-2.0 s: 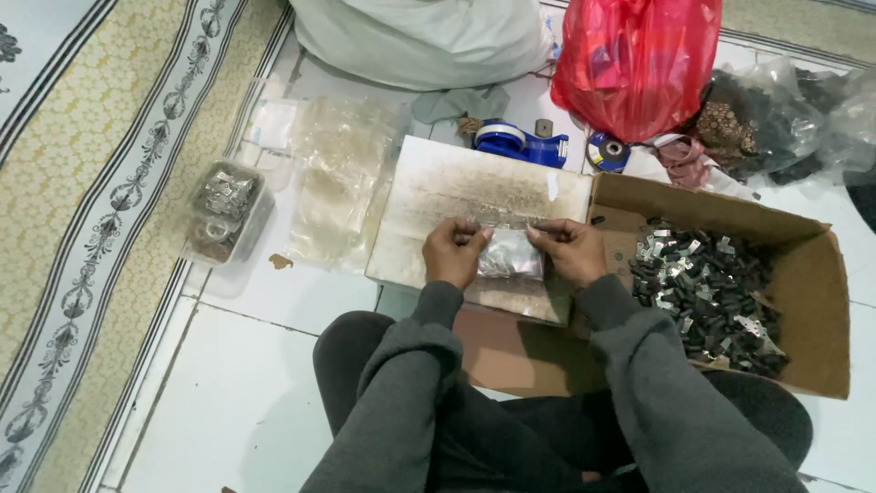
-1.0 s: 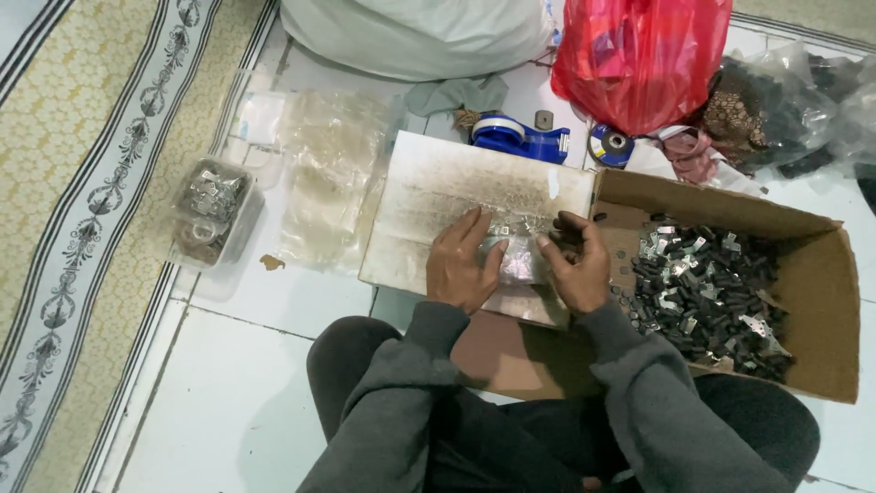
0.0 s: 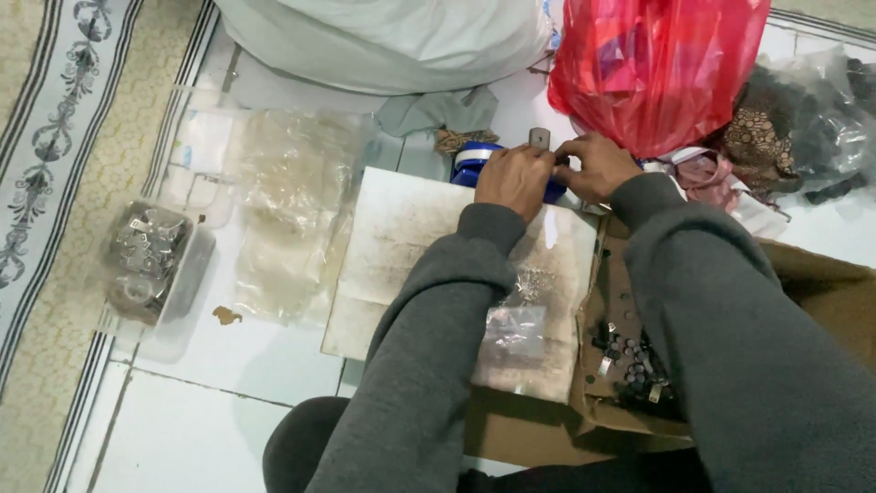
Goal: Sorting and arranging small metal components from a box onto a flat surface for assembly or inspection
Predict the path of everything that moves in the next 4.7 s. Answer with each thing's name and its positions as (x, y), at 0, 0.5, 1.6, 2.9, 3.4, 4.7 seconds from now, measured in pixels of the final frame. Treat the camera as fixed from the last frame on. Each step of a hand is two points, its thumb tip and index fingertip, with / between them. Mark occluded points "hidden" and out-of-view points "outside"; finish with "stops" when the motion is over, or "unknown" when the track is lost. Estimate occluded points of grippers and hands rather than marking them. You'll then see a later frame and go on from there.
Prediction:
strip of clear tape: hidden hidden (570, 175) (593, 181) (615, 243) (572, 370)
left hand: (540, 176)/(549, 163) (532, 170)/(540, 165) (556, 184)/(554, 183) (565, 184)/(571, 143) (611, 262)/(587, 195) (581, 378)/(566, 290)
right hand: (558, 166)/(556, 160) (544, 170)/(546, 175) (580, 183)/(589, 186) (619, 187)/(620, 173) (625, 275)/(621, 247) (542, 392)/(543, 311)

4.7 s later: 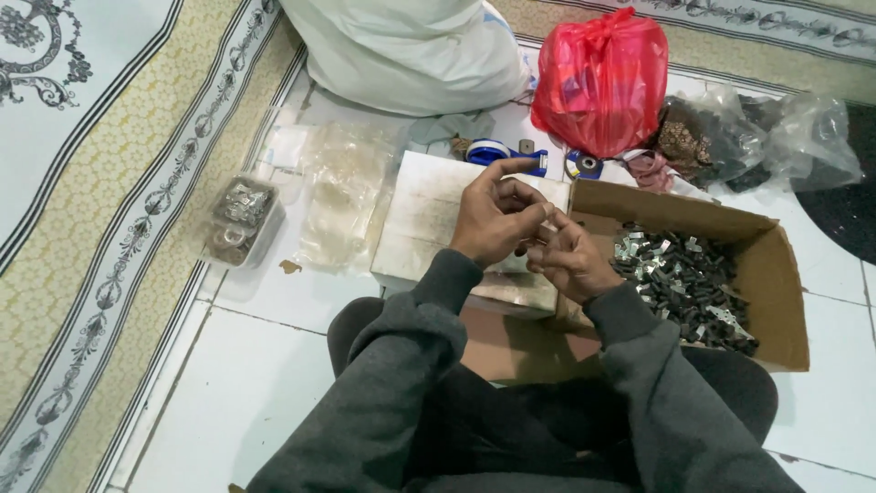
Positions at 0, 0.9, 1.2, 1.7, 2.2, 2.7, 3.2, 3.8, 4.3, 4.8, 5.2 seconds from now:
strip of clear tape: (545, 225) (523, 223) (510, 241) (501, 235) (498, 228) (494, 229) (493, 231) hidden hidden hidden hidden
left hand: (547, 208)/(536, 162) (501, 220)/(474, 200) (494, 254)/(474, 213) (482, 237)/(477, 238) (481, 233)/(476, 237) (480, 230)/(477, 235) (479, 228)/(476, 233) (503, 250)/(482, 211) (499, 248)/(480, 214) stops
right hand: (529, 253)/(527, 202) (546, 211)/(546, 214) (531, 243)/(548, 214) (526, 231)/(541, 210) (516, 227)/(521, 217) (504, 231)/(514, 217) (499, 238)/(509, 221) (501, 222)/(507, 215) (499, 216)/(500, 213) (497, 218)/(495, 216) (496, 225)/(497, 219)

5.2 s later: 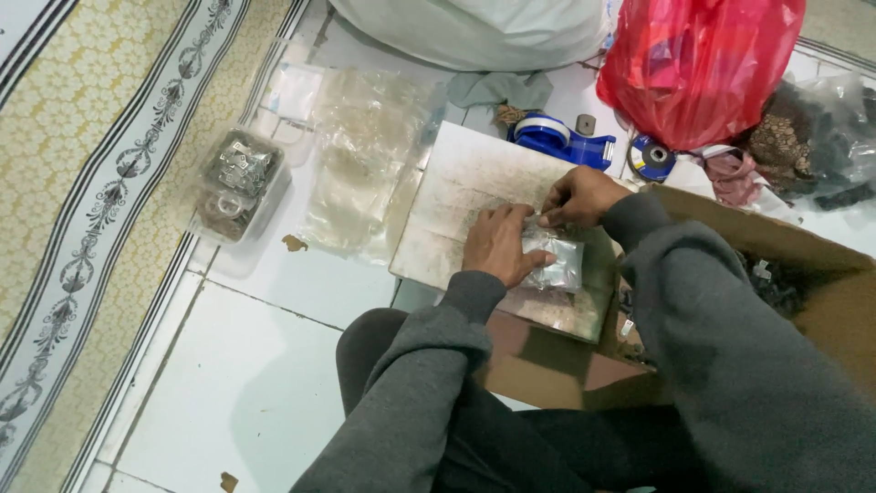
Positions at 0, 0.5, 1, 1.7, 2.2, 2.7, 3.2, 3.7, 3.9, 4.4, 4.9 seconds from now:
small clear bag of metal parts: (552, 263) (551, 261) (547, 262) (548, 263) (546, 256) (551, 236) (571, 265) (567, 277) (568, 274) (572, 257) (557, 229)
left hand: (547, 254)/(528, 210) (551, 257)/(528, 217) (545, 283)/(539, 222) (540, 279)/(540, 221) (523, 299)/(540, 216) (562, 246)/(535, 210) (579, 267)/(558, 246) (572, 264)/(565, 271) (561, 268)/(544, 264) (585, 277)/(558, 254) (561, 255)/(522, 232)
right hand: (542, 225)/(543, 215) (560, 194)/(559, 190) (529, 274)/(551, 217) (525, 277)/(547, 218) (542, 278)/(542, 261) (569, 214)/(565, 196) (572, 234)/(589, 260) (562, 274)/(568, 246) (573, 266)/(572, 242) (586, 261)/(591, 229) (592, 228)/(590, 210)

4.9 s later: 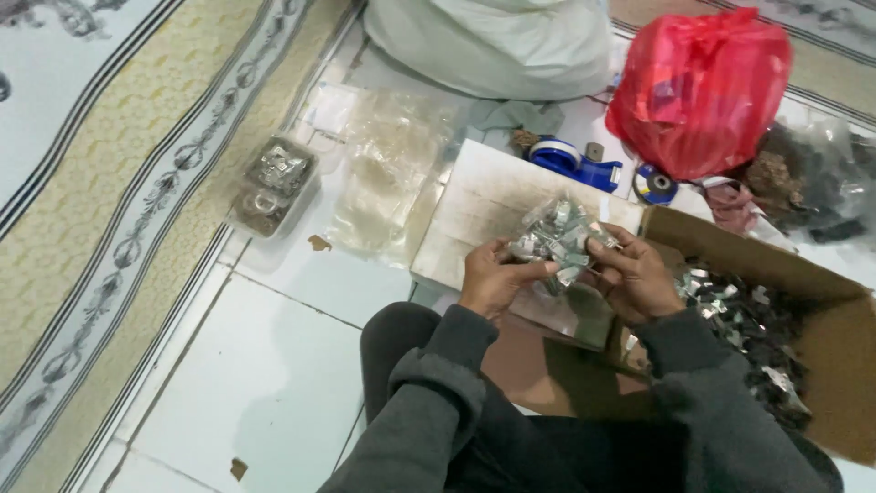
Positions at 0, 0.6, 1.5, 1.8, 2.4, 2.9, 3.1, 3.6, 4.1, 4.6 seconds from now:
small clear bag of metal parts: (558, 238) (342, 215) (261, 195) (266, 198) (258, 192) (261, 206) stops
left hand: (561, 262)/(526, 242) (352, 225)/(334, 234) (271, 212)/(245, 215) (276, 218)/(256, 215) (283, 219)/(256, 215) (467, 260)/(453, 242) (535, 305)/(526, 284) (601, 366)/(603, 356) (607, 361)/(587, 373) (616, 363)/(611, 368)
right hand: (590, 241)/(590, 226) (381, 201)/(382, 184) (301, 226)/(288, 184) (314, 222)/(297, 184) (384, 232)/(372, 190) (475, 295)/(467, 262) (554, 324)/(547, 301) (654, 353)/(651, 337) (613, 344)/(605, 298) (581, 354)/(592, 301)

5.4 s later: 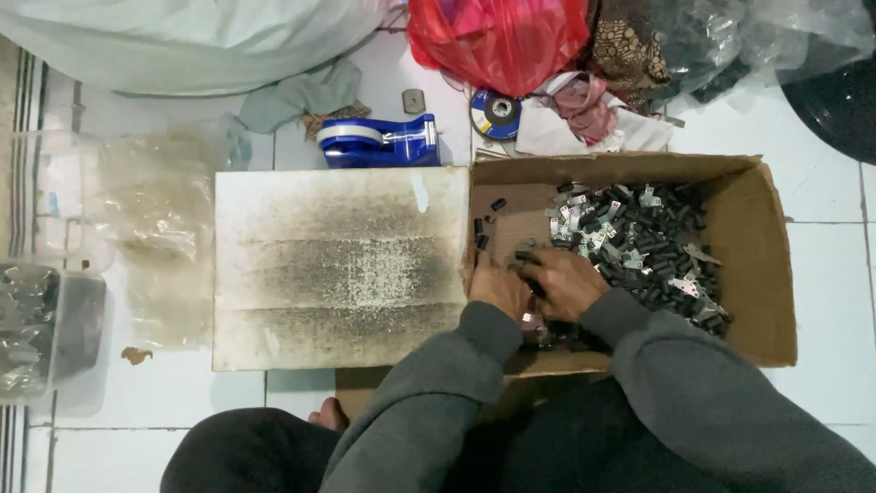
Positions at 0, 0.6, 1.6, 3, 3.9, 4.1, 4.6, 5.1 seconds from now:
bunch of flat metal clips: hidden hidden hidden hidden (440, 236) (386, 239) (363, 244) (379, 249)
left hand: (503, 302)/(499, 303) (514, 266)/(511, 277) (525, 228)/(527, 220) (528, 270)/(516, 277) (424, 245)/(420, 237) (372, 248)/(369, 240) (336, 265)/(330, 237) (352, 261)/(355, 250)
right hand: (530, 296)/(525, 276) (539, 260)/(532, 253) (537, 283)/(536, 267) (555, 237)/(555, 226) (436, 253)/(439, 238) (369, 258)/(380, 239) (371, 261)/(361, 224) (392, 257)/(382, 238)

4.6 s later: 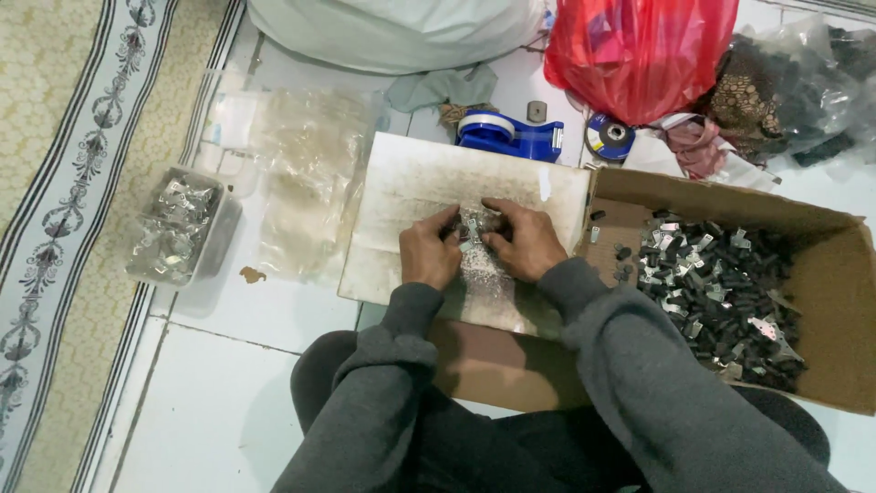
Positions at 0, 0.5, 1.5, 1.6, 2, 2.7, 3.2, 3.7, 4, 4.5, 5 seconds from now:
bunch of flat metal clips: (474, 223) (496, 228) (466, 235) stops
left hand: (455, 233)/(455, 208) (483, 228)/(487, 220) (587, 304)/(574, 314) (593, 305)/(580, 314) (583, 307)/(581, 321) (585, 271)/(580, 280) (591, 270)/(587, 280) (586, 295)/(573, 302) (579, 310)/(568, 316) (650, 282)/(641, 283) (631, 288)/(633, 288)
right hand: (488, 236)/(485, 202) (514, 234)/(508, 216) (587, 239)/(594, 225) (588, 240)/(591, 226) (637, 227)/(634, 218) (588, 308)/(591, 309) (596, 315)/(597, 309) (596, 309)/(594, 303) (633, 310)/(625, 293) (643, 283)/(642, 274) (650, 345)/(643, 321)

